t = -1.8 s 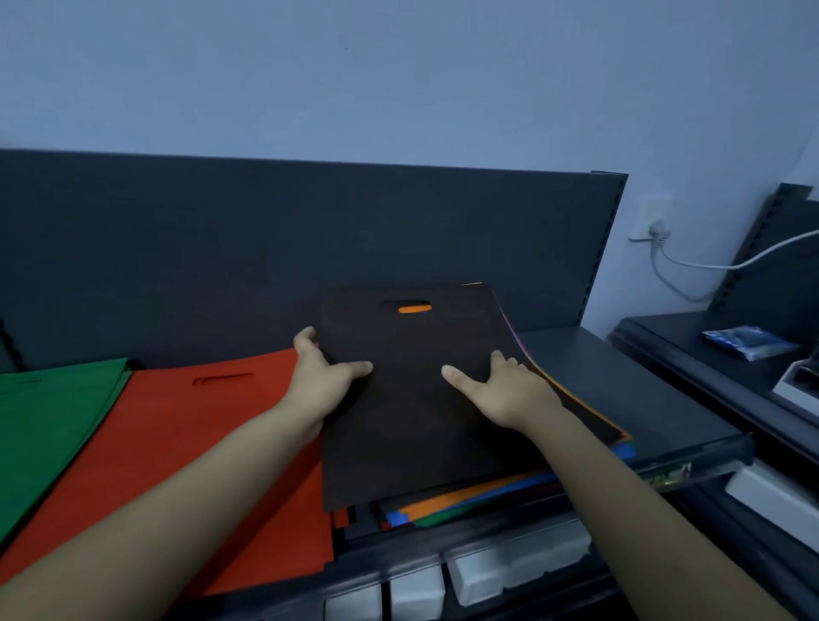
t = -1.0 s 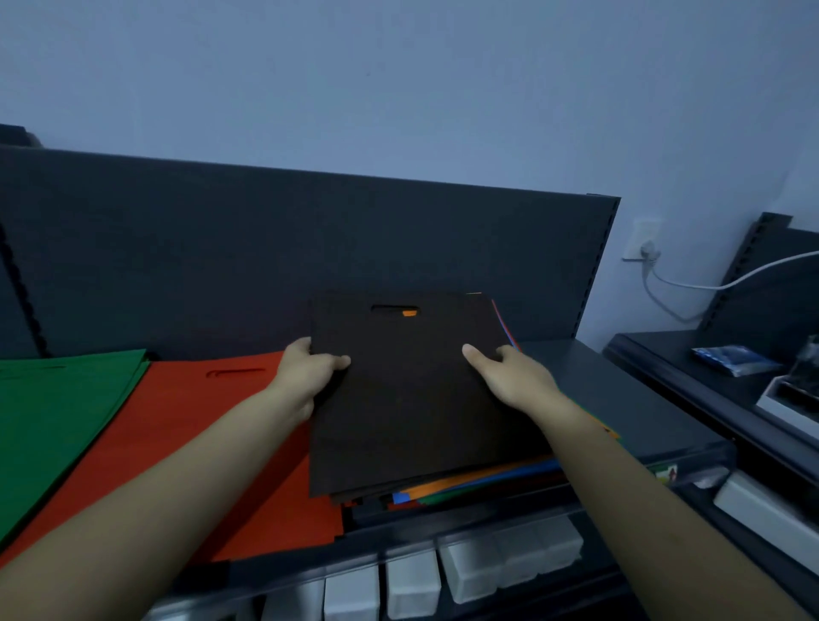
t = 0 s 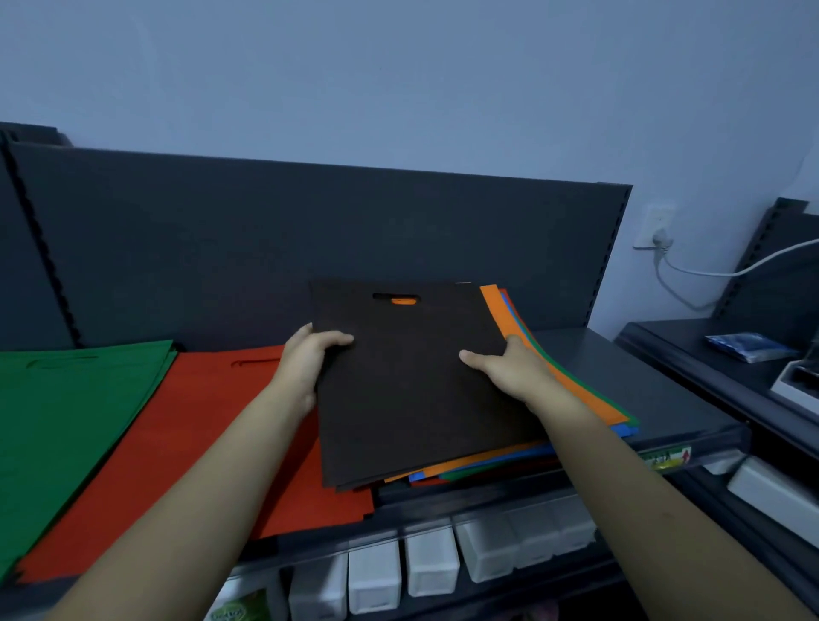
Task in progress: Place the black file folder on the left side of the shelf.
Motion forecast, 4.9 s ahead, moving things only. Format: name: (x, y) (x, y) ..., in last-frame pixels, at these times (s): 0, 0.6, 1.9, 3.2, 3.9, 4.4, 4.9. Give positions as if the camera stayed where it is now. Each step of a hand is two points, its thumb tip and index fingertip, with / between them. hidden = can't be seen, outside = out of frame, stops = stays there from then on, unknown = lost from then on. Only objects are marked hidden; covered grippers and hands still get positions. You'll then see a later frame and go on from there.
black flat bags (file folder): (412, 380) (423, 389) (428, 358) (401, 354) (4, 389) outside outside
left hand: (353, 341)/(350, 326) (377, 366)/(338, 323) (378, 327)/(342, 308) (315, 350)/(326, 299) outside unknown
right hand: (453, 348)/(495, 347) (460, 352)/(491, 345) (496, 323)/(492, 312) (473, 327)/(461, 305) (164, 340)/(174, 312) outside outside

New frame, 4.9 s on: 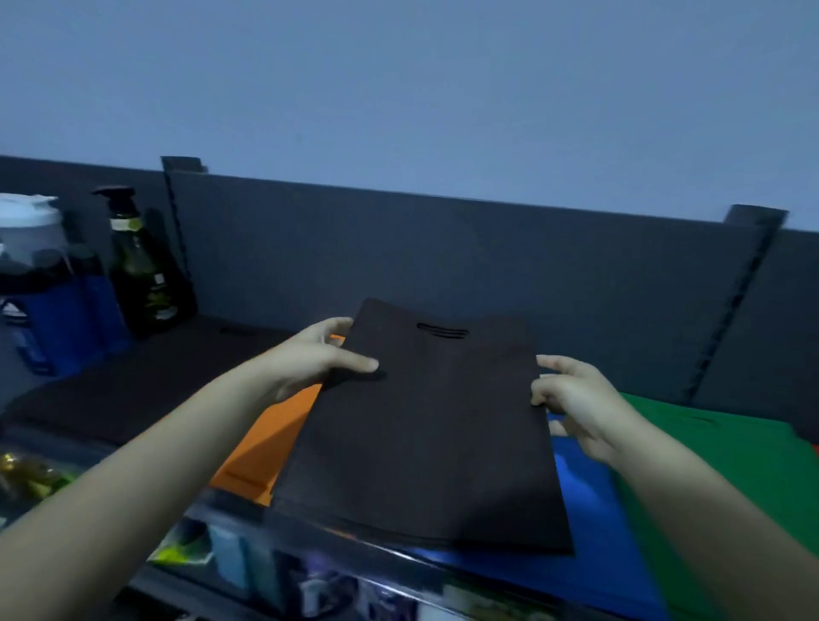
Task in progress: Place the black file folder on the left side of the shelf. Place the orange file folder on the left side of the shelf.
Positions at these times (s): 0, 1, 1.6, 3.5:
black flat bags (file folder): (433, 429) (138, 370) (144, 377) (144, 377)
left hand: (382, 376)/(368, 327) (166, 328)/(164, 297) (221, 346)/(226, 296) outside
right hand: (539, 402)/(519, 365) (222, 364)/(244, 347) (238, 382)/(311, 332) outside

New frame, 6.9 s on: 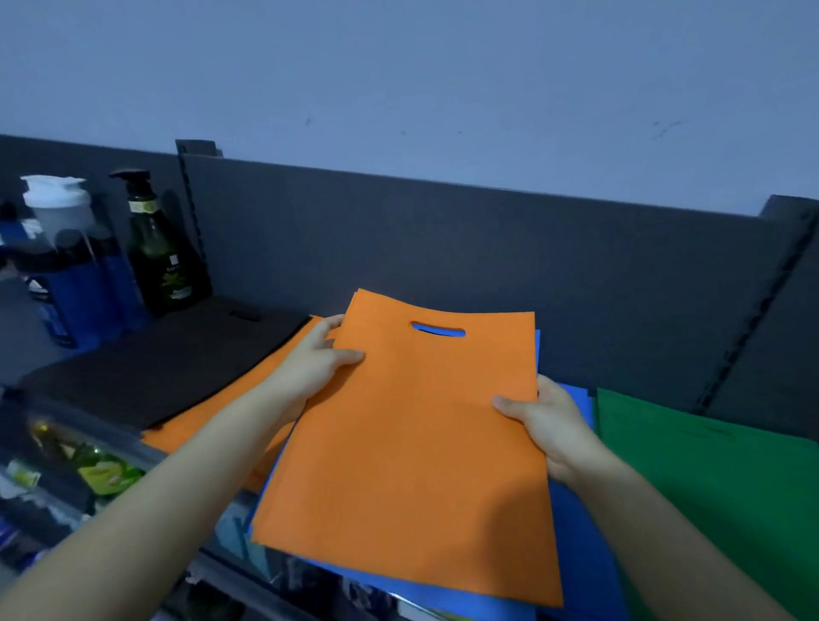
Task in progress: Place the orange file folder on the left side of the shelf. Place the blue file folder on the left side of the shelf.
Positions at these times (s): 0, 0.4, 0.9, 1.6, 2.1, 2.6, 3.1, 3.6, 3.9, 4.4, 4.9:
orange flat bags (file folder): (422, 448) (320, 422) (325, 406) (337, 410) (312, 401) (303, 400) stops
blue flat bag (file folder): (442, 599) (274, 540) (366, 450) (440, 469) (457, 467) (494, 469) (507, 461) (507, 461) (507, 461) hidden hidden
left hand: (362, 352)/(351, 330) (278, 335)/(278, 323) (271, 326)/(274, 319) (313, 351)/(308, 306) (417, 435)/(423, 397) (414, 417)/(417, 390) (520, 428)/(510, 357) outside outside outside outside
right hand: (489, 398)/(491, 382) (396, 374)/(399, 389) (448, 382)/(432, 397) (536, 408)/(542, 410) (531, 421)/(543, 412) (556, 433)/(595, 417) (555, 428)/(597, 384) outside outside outside outside

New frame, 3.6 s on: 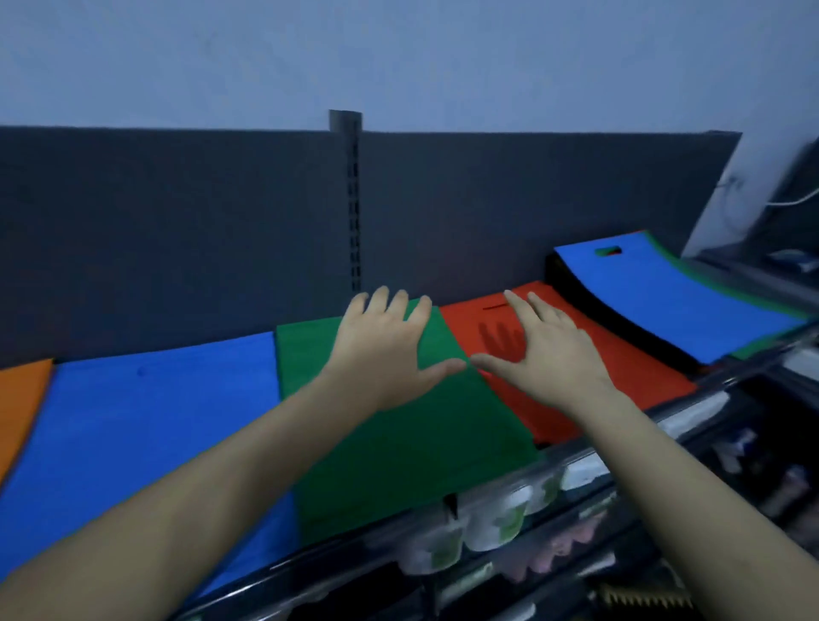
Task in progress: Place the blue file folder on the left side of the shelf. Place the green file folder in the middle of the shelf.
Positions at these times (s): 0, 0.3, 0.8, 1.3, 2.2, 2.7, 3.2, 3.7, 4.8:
blue flat bag (file folder): (665, 298) (665, 298) (661, 304) (647, 306) (229, 463) (144, 477) stops
left hand: (465, 361)/(424, 290) (629, 330)/(562, 291) (639, 302)/(591, 270) (588, 277)/(555, 249) (150, 398)/(92, 356) (122, 437)/(91, 423) (128, 438)/(101, 426) (410, 340)/(354, 321) (652, 298)/(605, 271)
right hand: (470, 354)/(508, 286) (633, 329)/(647, 290) (688, 303)/(705, 287) (685, 288)/(687, 273) (303, 389)/(306, 340) (236, 416)/(248, 398) (232, 417)/(249, 410) (467, 355)/(475, 323) (679, 281)/(700, 273)

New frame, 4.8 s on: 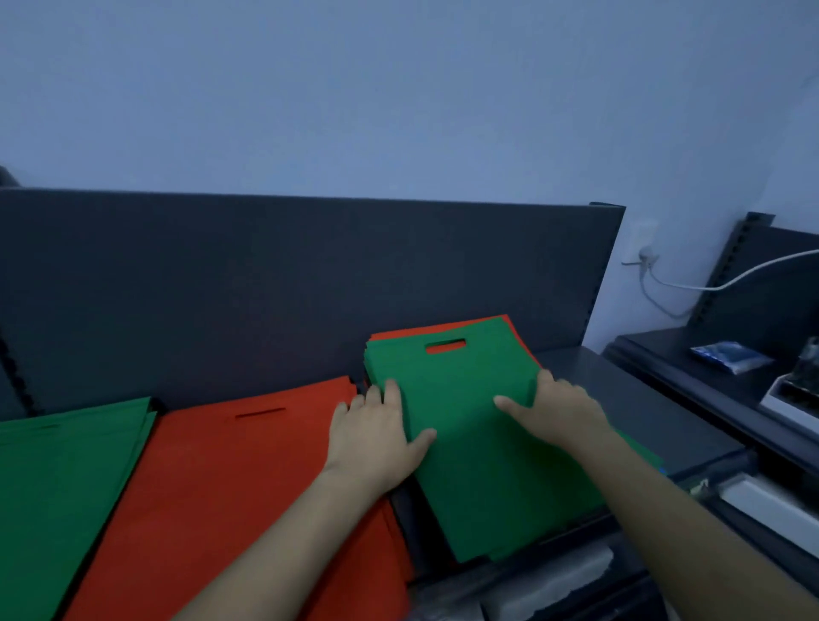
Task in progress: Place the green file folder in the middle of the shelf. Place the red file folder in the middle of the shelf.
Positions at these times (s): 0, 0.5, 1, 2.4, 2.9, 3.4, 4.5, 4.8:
green flat bags (file folder): (484, 435) (466, 435) (456, 437) (430, 434) (84, 506) (23, 559) (16, 528) (16, 528)
left hand: (435, 423)/(391, 376) (407, 413)/(366, 368) (410, 414)/(352, 380) (349, 413)/(294, 342) outside outside (284, 447)/(258, 402) (440, 422)/(398, 387)
right hand: (495, 396)/(541, 383) (501, 391)/(532, 374) (490, 407)/(525, 382) (490, 385)/(487, 352) (139, 441)/(180, 387) (35, 528)/(81, 485) (391, 420)/(427, 384) (480, 421)/(518, 389)

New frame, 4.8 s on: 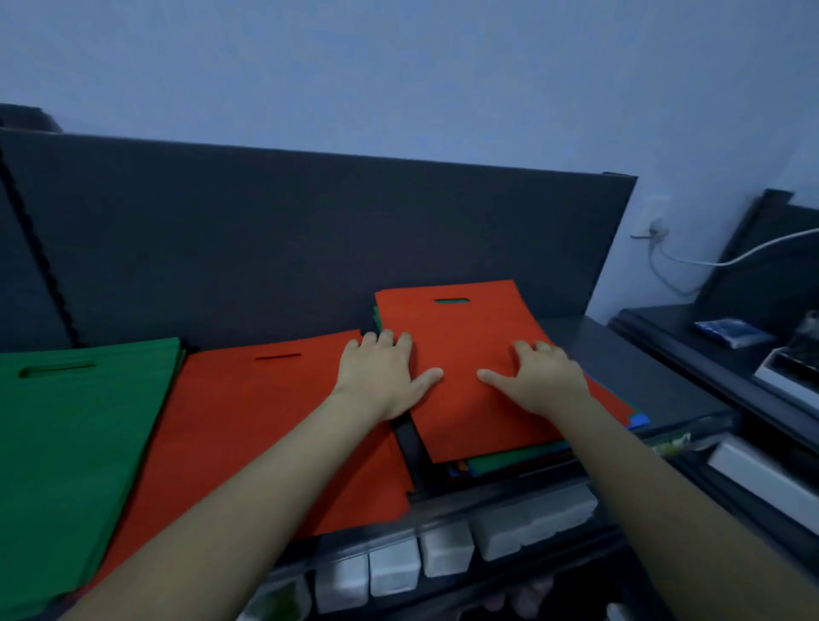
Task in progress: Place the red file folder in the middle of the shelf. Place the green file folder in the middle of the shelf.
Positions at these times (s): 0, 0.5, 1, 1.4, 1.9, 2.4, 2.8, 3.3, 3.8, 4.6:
red flat bags (file folder): (476, 365) (458, 371) (441, 369) (430, 368) (431, 375) (390, 362) (273, 420) (268, 436) stops
green flat bag (file folder): (512, 457) (512, 457) (512, 457) (512, 457) (512, 457) (512, 457) (512, 457) (512, 457) (468, 379) (476, 373)
left hand: (442, 366)/(406, 336) (427, 354)/(374, 310) (397, 349)/(360, 315) (389, 359)/(346, 323) (381, 354)/(341, 309) (325, 322)/(295, 287) (231, 396)/(181, 343) (243, 414)/(202, 396) (418, 360)/(386, 349) (435, 369)/(408, 336)
right hand: (479, 369)/(517, 344) (494, 369)/(532, 357) (483, 359)/(518, 361) (474, 364)/(500, 355) (501, 373)/(523, 355) (456, 333)/(477, 318) (315, 381)/(351, 354) (305, 404)/(336, 390) (483, 358)/(535, 354) (484, 361)/(554, 353)

